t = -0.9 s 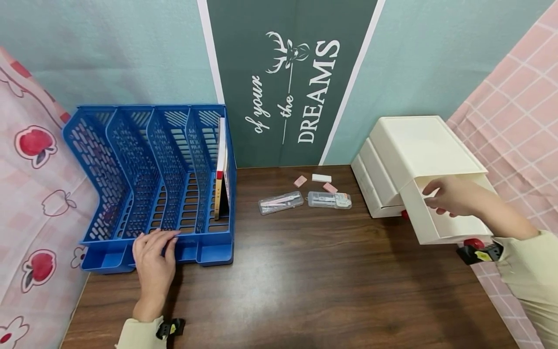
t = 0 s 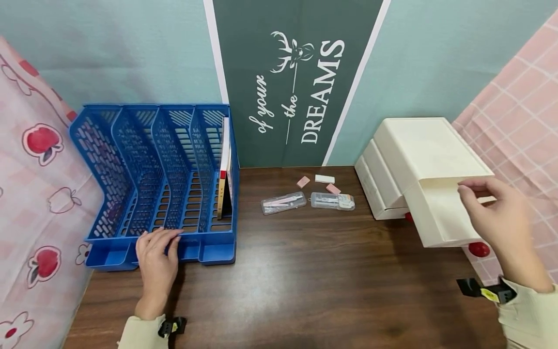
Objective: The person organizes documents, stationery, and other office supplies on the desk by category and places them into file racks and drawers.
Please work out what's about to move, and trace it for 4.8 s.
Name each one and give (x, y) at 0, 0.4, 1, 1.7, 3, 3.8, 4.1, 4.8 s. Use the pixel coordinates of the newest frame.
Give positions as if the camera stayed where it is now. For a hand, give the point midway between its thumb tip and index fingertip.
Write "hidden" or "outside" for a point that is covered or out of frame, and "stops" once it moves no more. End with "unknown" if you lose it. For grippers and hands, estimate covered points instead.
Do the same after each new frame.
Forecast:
cream top drawer with red knob: (453, 213) (453, 213) (453, 213) (466, 213) (469, 213) (466, 208) (463, 206) (458, 200)
right hand: (471, 186) (522, 200) (544, 245) (504, 250) (499, 246) (494, 234) (489, 228) (478, 214)

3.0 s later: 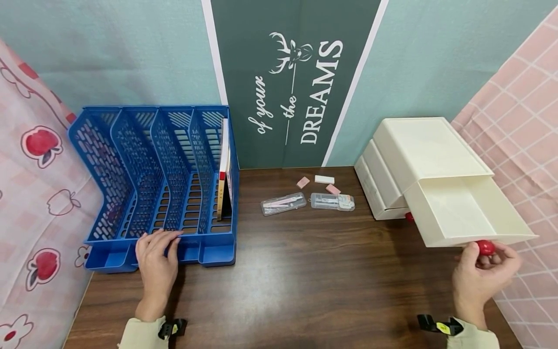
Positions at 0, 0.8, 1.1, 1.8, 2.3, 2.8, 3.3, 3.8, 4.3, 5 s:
cream top drawer with red knob: (469, 212) (467, 207) (463, 205) (458, 199) (454, 194) (451, 191) (448, 188) stops
right hand: (499, 246) (495, 233) (489, 227) (479, 213) (470, 200) (465, 193) (461, 188) (459, 184) (459, 187) (448, 199)

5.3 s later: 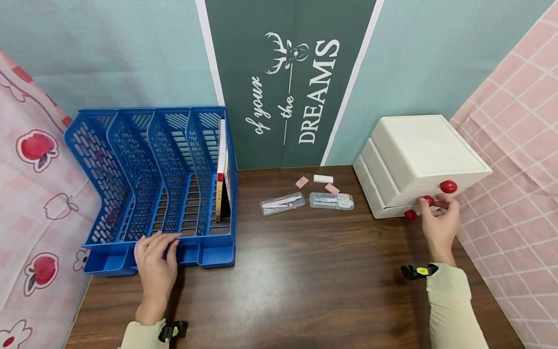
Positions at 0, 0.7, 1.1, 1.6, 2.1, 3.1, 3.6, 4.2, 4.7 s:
cream middle drawer with red knob: (422, 199) (423, 199) (423, 199) (424, 201) (429, 204) (436, 211) (439, 215) (442, 217) (445, 221)
right hand: (439, 199) (435, 199) (436, 199) (437, 203) (441, 210) (456, 227) (465, 232) (472, 240) (478, 250)

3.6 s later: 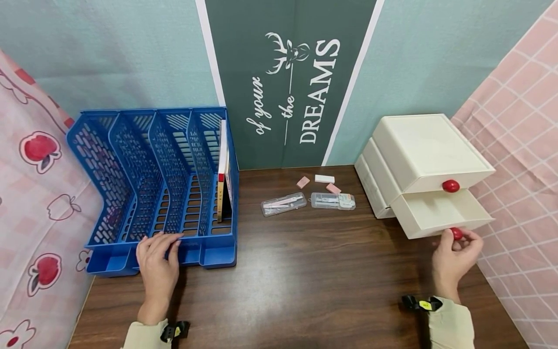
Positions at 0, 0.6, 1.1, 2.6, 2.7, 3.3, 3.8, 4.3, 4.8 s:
right hand: (468, 232) (474, 240) (481, 250) (476, 258) (477, 258) (487, 261) (492, 252) (467, 226) (419, 207)

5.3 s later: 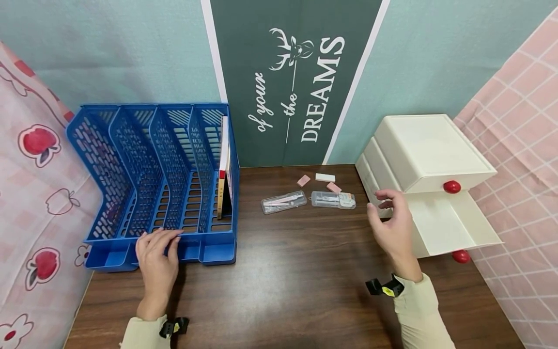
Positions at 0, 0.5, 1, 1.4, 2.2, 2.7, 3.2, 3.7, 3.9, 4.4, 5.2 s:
clear compass case with label: (333, 200) (333, 200) (333, 200) (333, 200) (332, 200) (332, 200) (332, 201) (333, 202) (332, 202) (331, 210) (340, 220)
right hand: (383, 200) (362, 195) (346, 199) (338, 199) (336, 201) (335, 199) (336, 201) (337, 202) (337, 203) (336, 212) (348, 220)

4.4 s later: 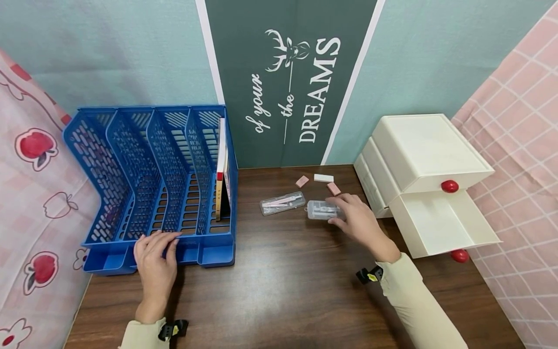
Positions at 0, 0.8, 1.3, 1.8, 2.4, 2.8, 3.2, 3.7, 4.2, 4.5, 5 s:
clear compass case with label: (330, 210) (338, 220) (367, 221) (401, 222) (426, 220) (430, 217) (436, 219) (438, 221) (444, 226) (441, 230) (437, 230)
right hand: (334, 212) (346, 220) (376, 223) (408, 225) (433, 225) (442, 223) (450, 225) (454, 226) (461, 229) (455, 233) (452, 234)

